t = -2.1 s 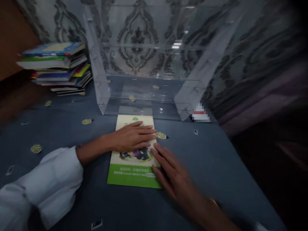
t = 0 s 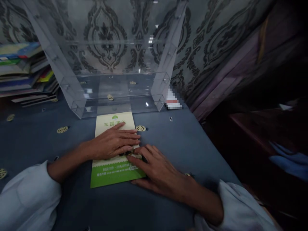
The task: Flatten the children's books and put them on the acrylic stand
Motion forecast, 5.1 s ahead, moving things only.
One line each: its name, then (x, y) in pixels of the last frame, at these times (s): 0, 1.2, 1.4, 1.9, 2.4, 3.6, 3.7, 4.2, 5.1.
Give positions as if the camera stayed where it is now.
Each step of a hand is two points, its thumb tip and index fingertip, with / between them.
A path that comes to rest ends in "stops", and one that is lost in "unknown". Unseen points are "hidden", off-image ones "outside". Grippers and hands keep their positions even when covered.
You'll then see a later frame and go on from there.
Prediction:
left hand: (133, 149)/(141, 143) (136, 174)/(144, 155) (135, 186)/(146, 162) (137, 196)/(147, 170) (140, 227)/(144, 173) outside/(132, 185) outside/(132, 185) outside/(118, 185) (96, 217)/(101, 170)
right hand: (132, 183)/(128, 160) (139, 185)/(135, 179) (141, 189)/(136, 185) (142, 189)/(138, 190) (143, 189)/(141, 193) (143, 187)/(140, 193) (144, 188)/(141, 193) (143, 187)/(139, 192) (103, 180)/(95, 163)

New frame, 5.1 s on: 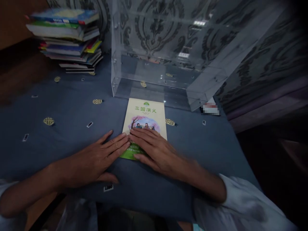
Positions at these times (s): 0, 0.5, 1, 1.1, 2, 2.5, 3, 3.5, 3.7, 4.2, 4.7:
left hand: (120, 181)/(134, 145) (119, 155)/(135, 135) (123, 136)/(136, 121) (124, 131)/(136, 116) (133, 112)/(138, 103) (134, 113)/(138, 104) (147, 118)/(149, 105) (164, 121)/(167, 108) (164, 121)/(167, 108) (166, 134)/(172, 119) (165, 174)/(176, 146)
right hand: (133, 155)/(127, 138) (125, 134)/(122, 123) (126, 117)/(122, 111) (127, 112)/(123, 107) (152, 115)/(146, 107) (163, 117)/(159, 107) (164, 117)/(159, 108) (163, 117)/(161, 110) (164, 120)/(160, 112) (161, 147)/(161, 129) (164, 173)/(163, 151)

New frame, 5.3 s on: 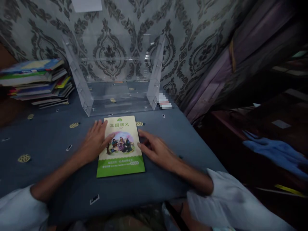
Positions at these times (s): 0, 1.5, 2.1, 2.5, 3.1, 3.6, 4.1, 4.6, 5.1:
left hand: (116, 137)/(111, 122) (106, 119)/(116, 131) (106, 129)/(108, 122) (107, 130)/(109, 122) (111, 128)/(112, 120) (111, 129)/(114, 120) (113, 131)/(116, 119) (116, 129)/(118, 119) (117, 128)/(121, 118)
right hand: (139, 145)/(133, 133) (141, 138)/(138, 140) (136, 133)/(131, 130) (135, 136)/(130, 134) (117, 135)/(114, 125) (119, 134)/(115, 125) (119, 133)/(115, 125) (118, 133)/(116, 123) (118, 133)/(118, 122)

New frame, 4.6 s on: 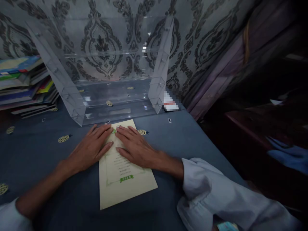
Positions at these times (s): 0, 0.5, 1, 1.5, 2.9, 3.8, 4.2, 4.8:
left hand: (113, 144)/(115, 129) (114, 141)/(119, 127) (119, 135)/(121, 128) (126, 132)/(125, 129) (134, 138)/(140, 128) (135, 149)/(142, 139) (136, 157)/(143, 144) (139, 174)/(147, 156)
right hand: (116, 149)/(113, 135) (115, 148)/(114, 133) (122, 144)/(119, 132) (129, 141)/(124, 132) (138, 145)/(131, 137) (144, 157)/(135, 151) (147, 165)/(139, 160) (153, 184)/(144, 178)

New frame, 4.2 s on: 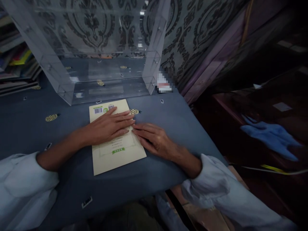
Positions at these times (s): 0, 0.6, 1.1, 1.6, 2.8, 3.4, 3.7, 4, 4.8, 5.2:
left hand: (128, 131)/(136, 122) (131, 145)/(139, 131) (133, 154)/(142, 138) (137, 166)/(146, 150) (127, 200)/(134, 173) (95, 206)/(108, 180) (93, 199)/(103, 171) (90, 173)/(99, 148) (88, 119)/(98, 107) (92, 122)/(98, 107)
right hand: (138, 137)/(131, 134) (143, 152)/(136, 147) (148, 162)/(138, 155) (152, 170)/(144, 165) (149, 169)/(138, 161) (149, 166)/(136, 161) (135, 168)/(124, 164) (114, 175)/(106, 168) (91, 151)/(84, 136) (106, 122)/(101, 110)

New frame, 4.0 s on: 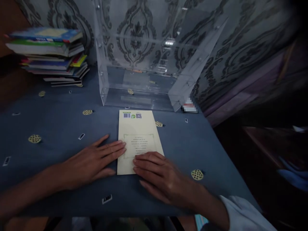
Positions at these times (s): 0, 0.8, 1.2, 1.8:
left hand: (115, 171)/(128, 150) (120, 121)/(127, 112) (122, 124)/(128, 112) (123, 131)/(128, 112)
right hand: (140, 180)/(132, 171) (116, 151)/(111, 135) (133, 127)/(129, 115) (149, 138)/(148, 121)

